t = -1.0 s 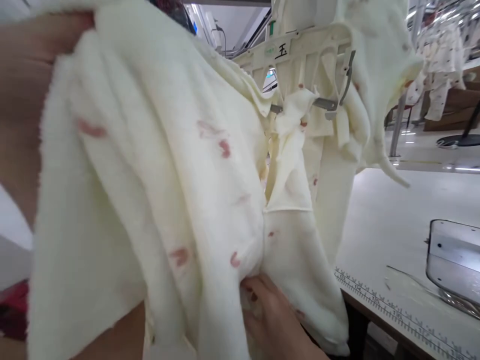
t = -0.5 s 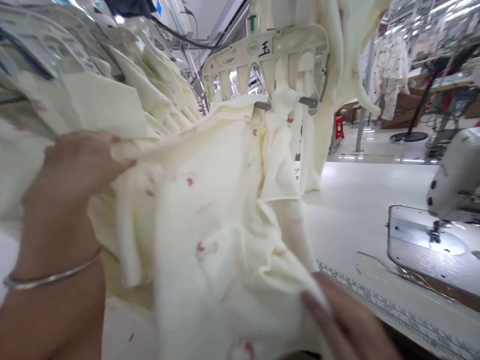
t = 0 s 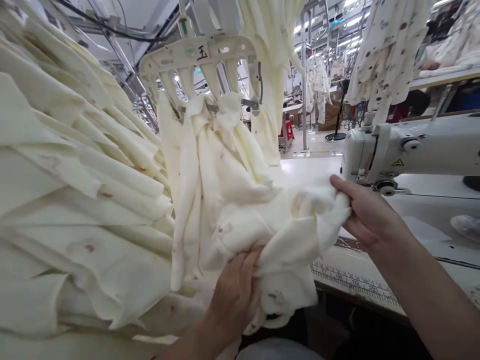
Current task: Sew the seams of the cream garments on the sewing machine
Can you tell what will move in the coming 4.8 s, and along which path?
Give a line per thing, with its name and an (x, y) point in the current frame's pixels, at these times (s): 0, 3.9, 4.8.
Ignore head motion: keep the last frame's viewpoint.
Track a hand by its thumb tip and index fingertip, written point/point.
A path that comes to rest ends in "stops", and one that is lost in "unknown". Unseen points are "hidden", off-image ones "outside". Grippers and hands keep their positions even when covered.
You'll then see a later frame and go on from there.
cream garment with pink print: (251, 220) (290, 208) (295, 208)
left hand: (251, 276)/(262, 253) (313, 210)/(309, 215) (359, 228)/(350, 233)
right hand: (324, 174)/(319, 183) (376, 253)/(369, 255) (369, 232)/(372, 234)

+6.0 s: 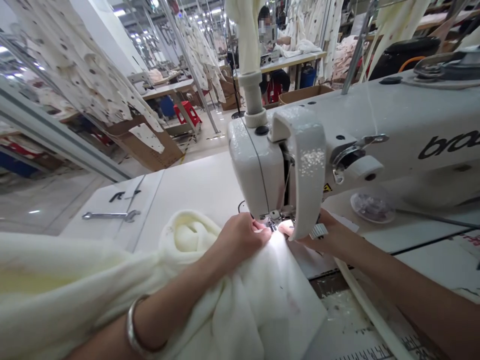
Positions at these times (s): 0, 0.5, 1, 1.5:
cream garment with pink print: hidden hidden (186, 310) (193, 298)

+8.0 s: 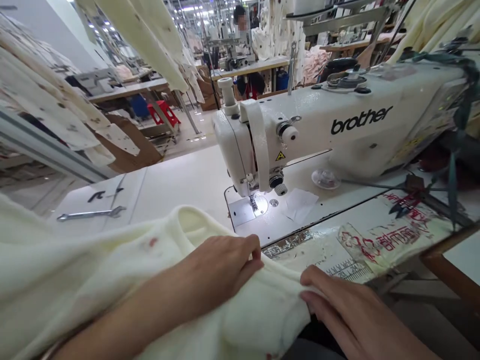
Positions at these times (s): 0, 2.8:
cream garment with pink print: (157, 275) (180, 263)
left hand: (254, 264)/(247, 273) (245, 203)/(245, 203)

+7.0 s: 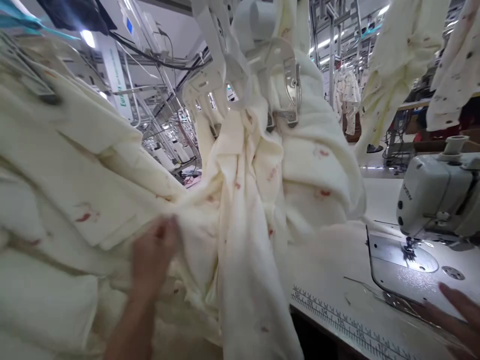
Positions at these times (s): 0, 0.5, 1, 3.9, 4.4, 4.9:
cream garment with pink print: hidden (126, 223) (168, 256) (278, 272) (277, 275) (325, 282)

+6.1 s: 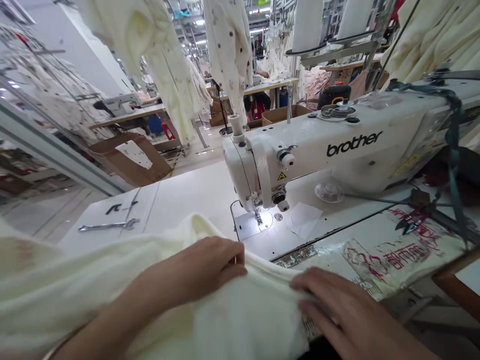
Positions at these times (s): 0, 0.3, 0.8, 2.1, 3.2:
cream garment with pink print: (173, 290) (173, 293) (169, 294) (189, 286) hidden
left hand: (241, 268)/(234, 275) (252, 263)/(247, 261) (268, 278)/(263, 270) (269, 242)/(261, 250) unknown
right hand: (308, 296)/(296, 297) (289, 273)/(289, 277) (286, 270)/(287, 274) (281, 243)/(283, 242) unknown

